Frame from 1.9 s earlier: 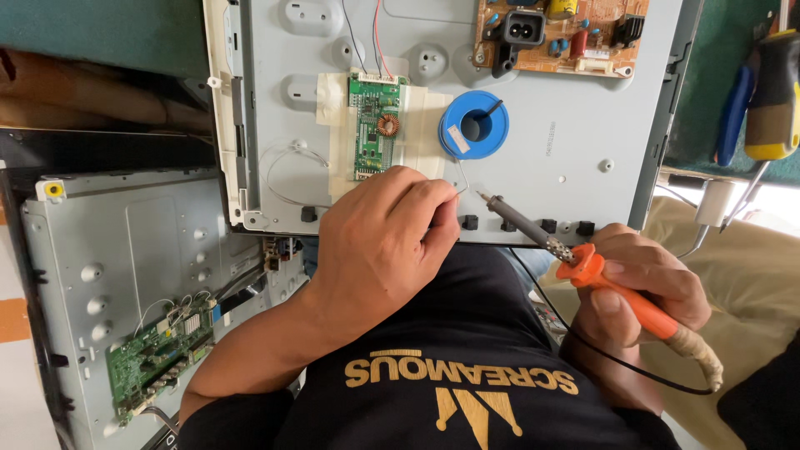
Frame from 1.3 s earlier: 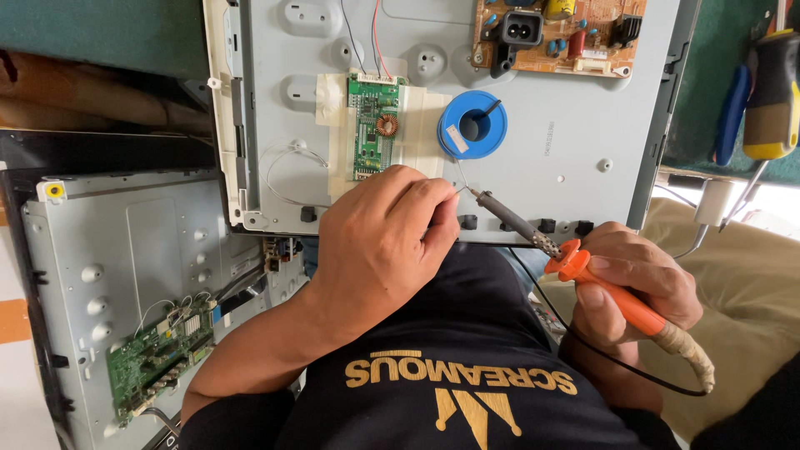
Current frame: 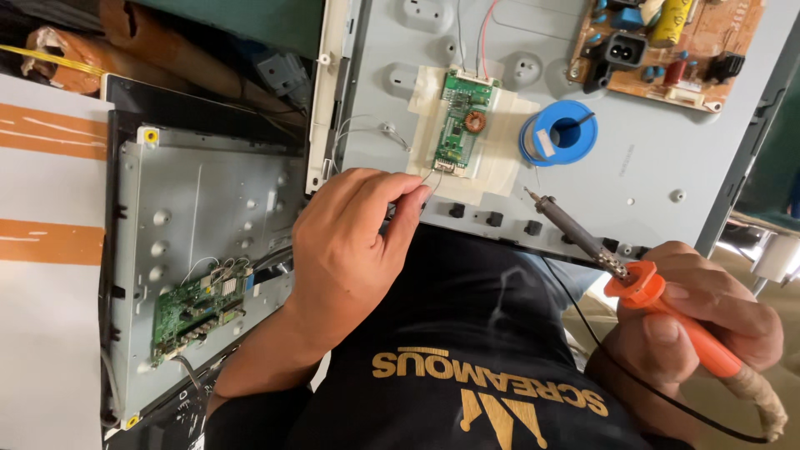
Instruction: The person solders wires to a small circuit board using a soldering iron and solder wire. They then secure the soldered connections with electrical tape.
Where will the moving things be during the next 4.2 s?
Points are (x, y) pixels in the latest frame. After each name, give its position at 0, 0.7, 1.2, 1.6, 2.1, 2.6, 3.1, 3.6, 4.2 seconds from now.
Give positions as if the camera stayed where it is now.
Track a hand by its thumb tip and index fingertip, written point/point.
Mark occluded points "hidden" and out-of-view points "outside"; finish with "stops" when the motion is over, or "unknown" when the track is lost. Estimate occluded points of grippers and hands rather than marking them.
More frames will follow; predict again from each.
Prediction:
orange-handled soldering iron: (640, 286) (588, 242) (582, 233) (558, 233) (577, 234) (577, 234) (575, 235) (551, 234) (544, 234)
thin gray wires: (356, 135) (356, 121) (355, 119) (357, 117) (351, 119) (355, 120) stops
left hand: (421, 185)/(415, 188) (416, 173)/(403, 193) (415, 173)/(400, 191) (409, 173)/(401, 187) (406, 171)/(406, 171) (406, 176)/(407, 167) (411, 175)/(408, 182) (405, 181)/(399, 196) (404, 180)/(398, 196)
right hand: (670, 312)/(681, 299) (615, 259)/(627, 255) (607, 249)/(623, 243) (581, 253)/(590, 238) (601, 252)/(614, 244) (601, 250)/(614, 245) (600, 254)/(615, 243) (572, 253)/(584, 239) (563, 254)/(573, 240)

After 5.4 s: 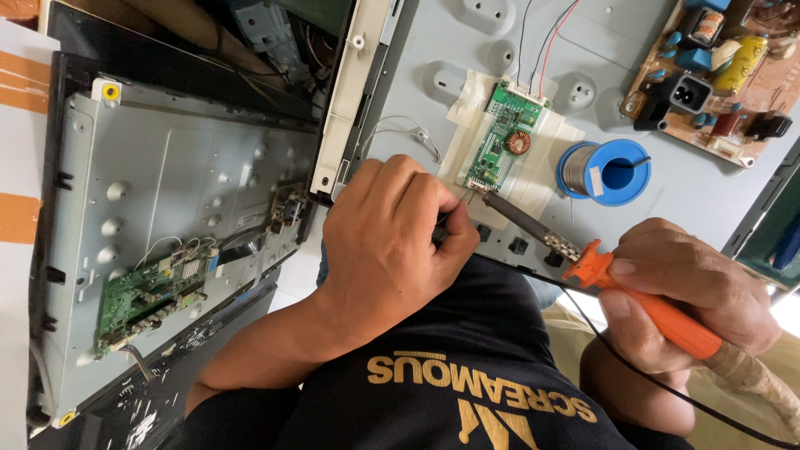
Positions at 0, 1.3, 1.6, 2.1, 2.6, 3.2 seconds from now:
orange-handled soldering iron: (592, 265) (591, 266) (599, 272) (614, 273) (620, 274) (626, 274)
right hand: (613, 284)/(627, 272) (610, 289)/(627, 273) (623, 297)/(636, 277) (649, 294)/(656, 279) (655, 298)/(661, 284) (660, 295)/(664, 283)

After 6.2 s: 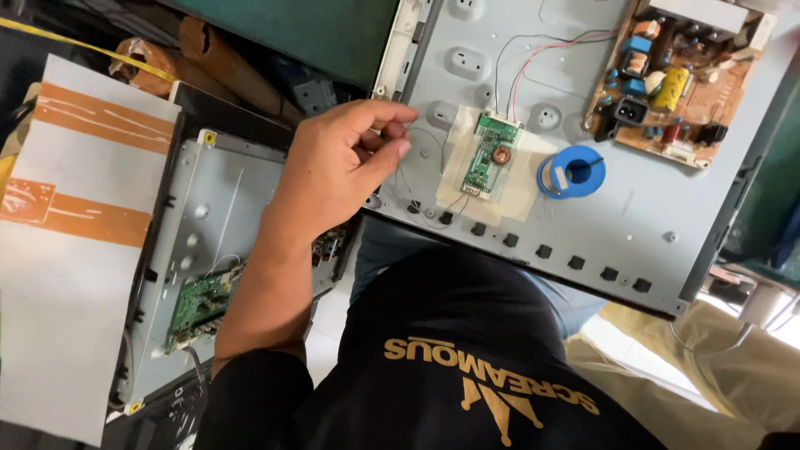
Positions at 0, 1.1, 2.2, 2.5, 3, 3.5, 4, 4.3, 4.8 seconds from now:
thin gray wires: (412, 144) (424, 149) (423, 140) (416, 133) (422, 144) (435, 144) (439, 142) stops
left hand: (402, 143)/(410, 115) (419, 138)/(424, 101) (415, 177)/(419, 102) (406, 156)/(405, 110) (413, 139)/(428, 113) (421, 144)/(430, 128) (430, 143)/(426, 124) (430, 147)/(423, 122) (431, 149)/(441, 144)
right hand: (685, 104)/(683, 36) (438, 148)/(440, 106) (445, 116)/(427, 112) (450, 110)/(440, 107) (447, 128)/(431, 130) (453, 139)/(447, 134) (441, 127)/(432, 112) (467, 122)/(451, 131) (449, 120)/(447, 115)

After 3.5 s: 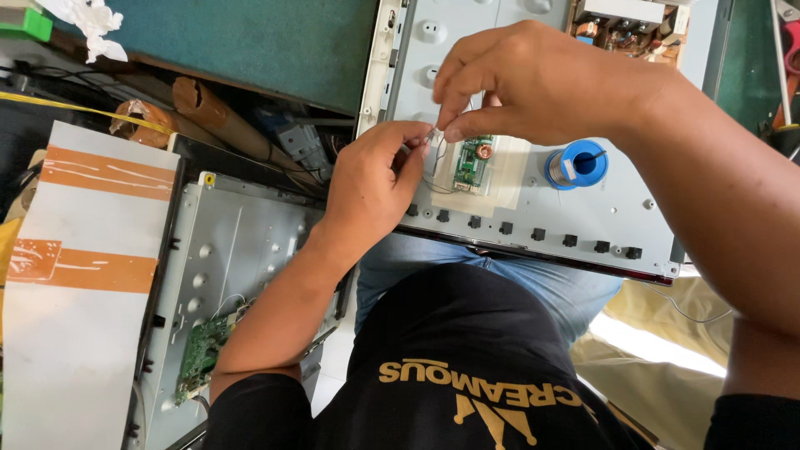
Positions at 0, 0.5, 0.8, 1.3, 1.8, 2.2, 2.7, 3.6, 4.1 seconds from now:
left hand: (420, 146)/(427, 131) (428, 144)/(423, 128) (429, 148)/(419, 127) (431, 149)/(438, 145) (427, 150)/(433, 168) (425, 149)/(429, 169) (427, 152)/(428, 163) (422, 148)/(424, 158) (420, 146)/(423, 150)
right hand: (451, 135)/(445, 131) (439, 125)/(428, 114) (461, 121)/(447, 130) (445, 121)/(441, 117) (451, 147)/(431, 147) (475, 162)/(427, 116) (448, 138)/(449, 137) (453, 134)/(434, 134) (450, 147)/(428, 133)

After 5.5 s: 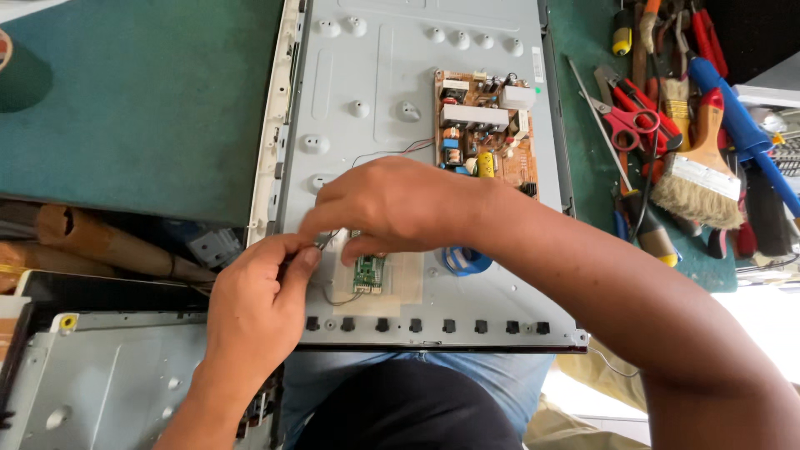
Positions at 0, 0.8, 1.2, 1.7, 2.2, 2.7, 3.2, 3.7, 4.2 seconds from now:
blue solder wire spool: (465, 259) (465, 259) (465, 259) (465, 259) (465, 259) (465, 259) (465, 259) (462, 256) (536, 253)
thin gray wires: (322, 250) (327, 254) (324, 251) (323, 271) (329, 278) (320, 273) (313, 274) (321, 281) (317, 278)
left hand: (308, 254)/(311, 251) (319, 249)/(317, 256) (315, 249)/(318, 259) (330, 284)/(314, 270) (317, 294)/(321, 292) (316, 293)/(313, 285) (303, 305)/(312, 287) (299, 334)/(316, 279) (305, 300)/(316, 277)
right hand: (349, 260)/(306, 240) (326, 242)/(346, 230) (326, 235)/(344, 224) (322, 250)/(339, 241) (326, 247)/(337, 241) (325, 237)/(320, 236) (461, 300)/(440, 248) (458, 282)/(442, 245) (522, 277)/(522, 228)

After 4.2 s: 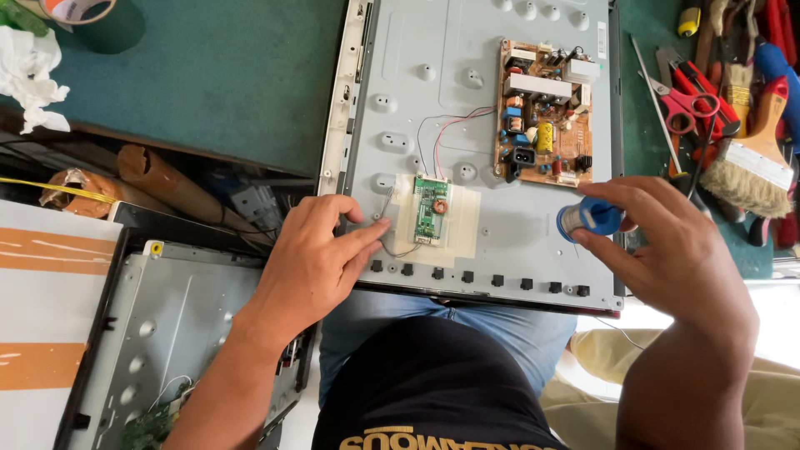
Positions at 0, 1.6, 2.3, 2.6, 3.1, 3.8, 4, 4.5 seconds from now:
cream masking tape roll: hidden outside (452, 139) (464, 143) (526, 145) (407, 159) (418, 142) (433, 101)
red utility knife: (691, 85) (691, 85) (691, 85) (691, 85) (691, 85) (725, 43) (737, 28) outside
left hand: (374, 242)/(387, 222) outside (373, 162)/(389, 154) (439, 172)/(422, 105) (443, 139)/(426, 95) (338, 103)/(334, 76) (348, 101)/(340, 69) (386, 115)/(377, 39)
right hand: (576, 239)/(582, 193) (610, 278)/(628, 259) (443, 107)/(457, 74) (470, 72)/(477, 88) (491, 89)/(497, 86) (708, 55)/(696, 52) (703, 80)/(710, 57) outside

